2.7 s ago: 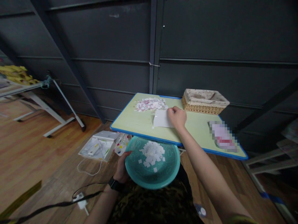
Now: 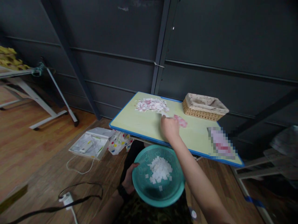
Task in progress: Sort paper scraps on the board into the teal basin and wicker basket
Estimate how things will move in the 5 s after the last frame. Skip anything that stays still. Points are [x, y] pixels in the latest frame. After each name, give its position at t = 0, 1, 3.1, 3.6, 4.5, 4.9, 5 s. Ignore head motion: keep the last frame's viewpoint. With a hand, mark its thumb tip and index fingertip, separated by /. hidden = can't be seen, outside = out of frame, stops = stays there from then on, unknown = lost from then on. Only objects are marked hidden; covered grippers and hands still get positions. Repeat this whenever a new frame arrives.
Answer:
teal plastic basin: [158, 175] [154, 169] [155, 170] [155, 170] [155, 170] [152, 165] [151, 164]
white scraper card: [167, 116] [165, 108] [164, 110] [165, 112] [166, 117] [165, 122] [164, 125]
left hand: [140, 164]/[145, 161] [137, 163]/[142, 160] [138, 163]/[141, 164] [137, 163]/[142, 160] [137, 164]/[141, 163] [133, 157]/[136, 156] [132, 156]/[135, 152]
right hand: [165, 120]/[165, 120] [171, 103]/[169, 103] [169, 104]/[168, 104] [169, 104]/[167, 105] [168, 107]/[167, 110] [164, 115]/[167, 118] [164, 117]/[167, 119]

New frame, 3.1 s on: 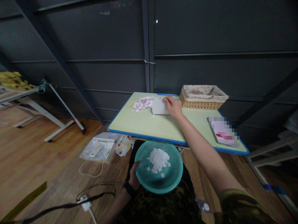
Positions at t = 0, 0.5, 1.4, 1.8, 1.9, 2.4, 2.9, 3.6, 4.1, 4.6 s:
teal plastic basin: [159, 167] [159, 167] [159, 167] [155, 162] [153, 162] [150, 160] [150, 160] [157, 167] stops
white scraper card: [161, 107] [161, 109] [164, 113] [162, 118] [161, 122] [162, 120] [164, 101] [171, 100] [168, 102] [168, 104]
left hand: [141, 162]/[145, 162] [141, 162]/[146, 159] [141, 163]/[145, 162] [135, 157]/[138, 155] [134, 155]/[137, 152] [130, 152]/[133, 149] [130, 152]/[133, 149] [140, 162]/[142, 161] stops
right hand: [164, 99]/[163, 100] [164, 100]/[162, 101] [163, 103]/[163, 106] [160, 112]/[164, 114] [160, 114]/[164, 115] [163, 116]/[169, 114] [171, 95]/[170, 96] [177, 96]/[175, 97] [171, 100]/[170, 100] [171, 100]/[169, 101]

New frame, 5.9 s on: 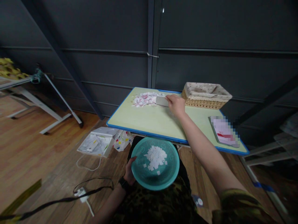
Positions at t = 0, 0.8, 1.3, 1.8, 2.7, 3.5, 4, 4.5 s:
teal plastic basin: [155, 164] [155, 164] [155, 163] [155, 163] [148, 156] [141, 150] [144, 153] [155, 163]
white scraper card: [163, 101] [161, 103] [165, 102] [163, 104] [155, 107] [146, 126] [150, 104] [149, 105]
left hand: [137, 158]/[140, 158] [137, 159]/[141, 157] [137, 158]/[140, 159] [137, 159]/[141, 159] [132, 153]/[134, 151] [121, 146]/[123, 145] [124, 147]/[127, 144] [130, 156]/[135, 152]
right hand: [167, 99]/[164, 99] [165, 99]/[164, 99] [169, 99]/[167, 99] [166, 100]/[164, 100] [160, 103]/[158, 104] [152, 123]/[150, 123] [154, 103]/[154, 103] [153, 102]/[152, 102]

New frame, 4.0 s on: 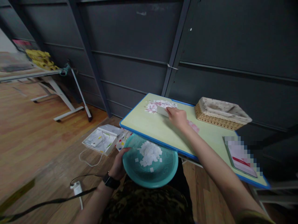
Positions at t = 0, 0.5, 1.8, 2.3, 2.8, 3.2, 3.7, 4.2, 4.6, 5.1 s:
teal plastic basin: [150, 160] [160, 173] [147, 158] [147, 157] [147, 158] [148, 158] [146, 157] [152, 164] [164, 182] [164, 181]
white scraper card: [163, 111] [162, 112] [159, 115] [155, 135] [157, 125] [159, 134] [154, 138] [189, 112] [184, 112] [182, 112]
left hand: [131, 149]/[134, 147] [136, 160]/[140, 157] [129, 150]/[131, 149] [128, 148]/[130, 148] [129, 148]/[131, 148] [129, 148]/[131, 147] [127, 148]/[130, 148] [134, 154]/[137, 153] [147, 167]/[150, 168] [146, 166]/[148, 167]
right hand: [168, 111]/[166, 111] [167, 111]/[165, 110] [165, 114]/[163, 114] [166, 138]/[160, 134] [164, 129]/[160, 126] [170, 139]/[164, 135] [165, 144]/[157, 140] [197, 110]/[196, 109] [190, 110]/[188, 109] [187, 110]/[186, 110]

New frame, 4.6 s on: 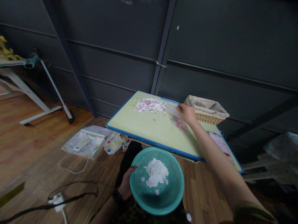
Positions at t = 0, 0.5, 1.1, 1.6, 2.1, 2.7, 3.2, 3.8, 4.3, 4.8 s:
teal plastic basin: [157, 180] [157, 180] [156, 179] [155, 179] [154, 178] [154, 177] stops
white scraper card: [173, 110] [171, 110] [165, 113] [139, 121] [157, 116] [177, 119] [176, 125] [184, 110] [179, 112] [170, 104]
right hand: [178, 108]/[177, 107] [176, 108]/[175, 108] [171, 111]/[170, 112] [145, 128]/[142, 124] [154, 122]/[152, 122] [182, 118]/[180, 120] [183, 128]/[179, 124] [189, 112]/[189, 110] [185, 115]/[184, 112] [175, 102]/[177, 101]

